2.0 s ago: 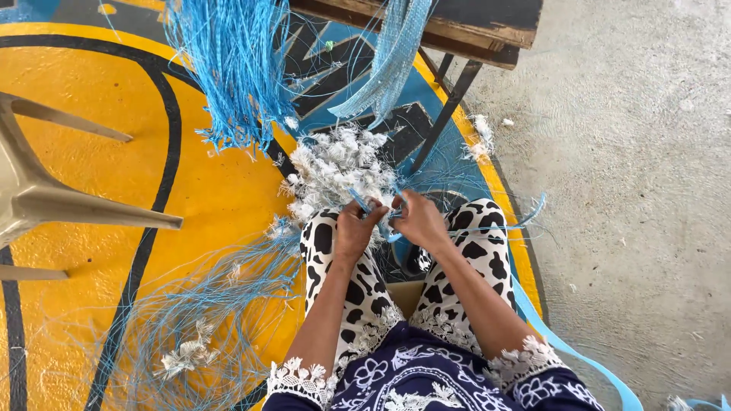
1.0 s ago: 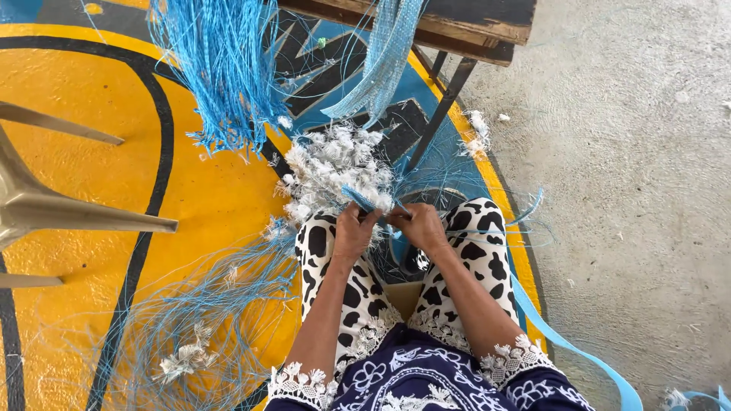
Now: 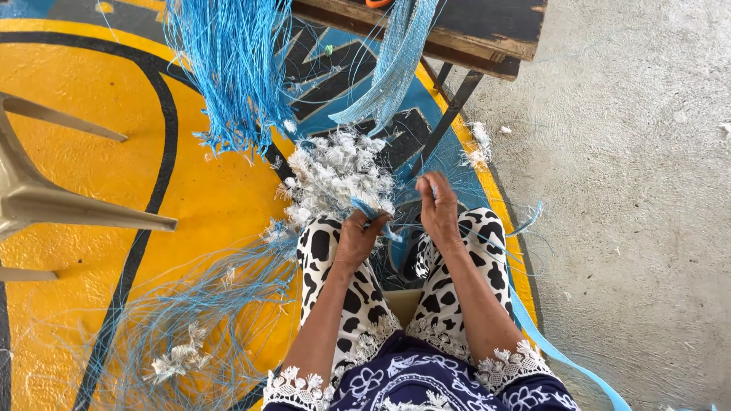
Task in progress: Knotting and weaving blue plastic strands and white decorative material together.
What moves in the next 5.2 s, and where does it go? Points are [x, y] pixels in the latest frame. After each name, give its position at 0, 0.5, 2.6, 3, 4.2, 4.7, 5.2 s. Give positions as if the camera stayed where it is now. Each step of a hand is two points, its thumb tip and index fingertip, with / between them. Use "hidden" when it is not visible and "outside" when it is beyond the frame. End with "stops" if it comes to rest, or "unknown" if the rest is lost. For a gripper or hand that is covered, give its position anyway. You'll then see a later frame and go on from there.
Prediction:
blue woven strip with white fringe: [385, 226] [386, 226] [350, 206] [397, 191] [282, 215] [278, 219] [264, 216]
small bunch of thin blue strands: [434, 192] [448, 212] [661, 194] [681, 179] [656, 280] [682, 323] [444, 217]
left hand: [386, 216]/[387, 216] [382, 212]/[386, 214] [273, 185]/[272, 178] [341, 172]/[350, 171] [129, 194]/[145, 195] [106, 201]/[119, 201] [115, 201]/[124, 199]
right hand: [419, 180]/[417, 188] [450, 193]/[447, 205] [703, 190]/[697, 199] [657, 171]/[649, 192] outside/[704, 264] [706, 255]/[690, 246] [431, 226]/[434, 218]

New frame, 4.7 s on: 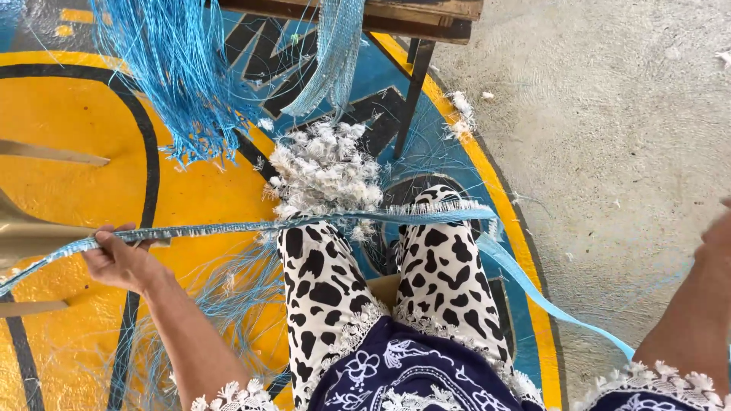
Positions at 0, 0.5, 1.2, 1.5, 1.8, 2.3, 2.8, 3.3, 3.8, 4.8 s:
blue woven strip with white fringe: [268, 225] [247, 226] [352, 191] [336, 193] [333, 192] [329, 183] [355, 192] [367, 188] [368, 197] [284, 184]
small bunch of thin blue strands: [691, 268] [427, 199] [404, 183] [394, 176] [381, 168] [399, 157] [417, 145] [424, 155] [433, 152] [643, 225]
left hand: [97, 235]/[109, 233] [104, 234]/[112, 231] [311, 187]/[312, 181] [323, 191]/[324, 184] [321, 180]/[329, 180] [360, 197]/[360, 206] [378, 206]/[367, 219] [387, 207]/[376, 216] [390, 212]/[371, 226] [302, 187]/[303, 195]
right hand: [708, 195]/[690, 187] [414, 209]/[418, 201] [394, 202]/[391, 179] [351, 193]/[344, 186] [351, 188]/[347, 176] [333, 193]/[334, 181] [374, 165]/[371, 165] [384, 169]/[378, 176] [395, 160]/[392, 170] [649, 211]/[642, 218]

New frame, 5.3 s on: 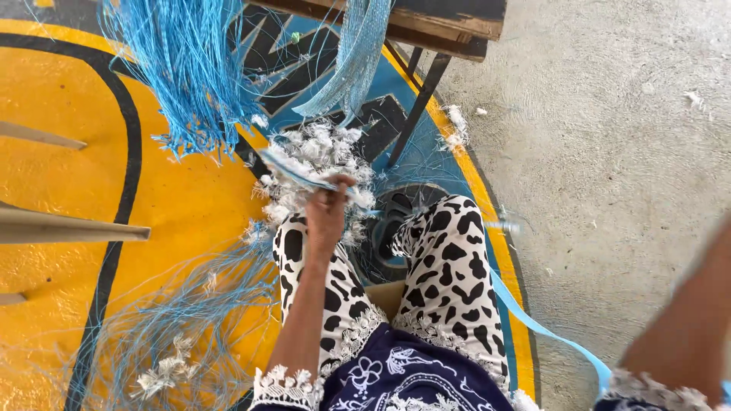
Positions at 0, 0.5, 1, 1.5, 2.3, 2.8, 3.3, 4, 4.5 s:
blue woven strip with white fringe: [320, 185] [379, 197] [378, 181] [380, 189] [361, 190] [327, 206] [335, 182] [364, 189] [351, 189]
small bunch of thin blue strands: [539, 218] [417, 172] [430, 171] [412, 180] [426, 173] [553, 150] [408, 154] [401, 171] [399, 178]
left hand: [342, 184]/[350, 184] [395, 213]/[390, 213] [379, 194]/[382, 198] [385, 202]/[388, 205] [373, 199]/[378, 192] [311, 198]/[313, 185] [347, 195]/[350, 199] [367, 208]/[375, 206] [355, 200]/[363, 202]

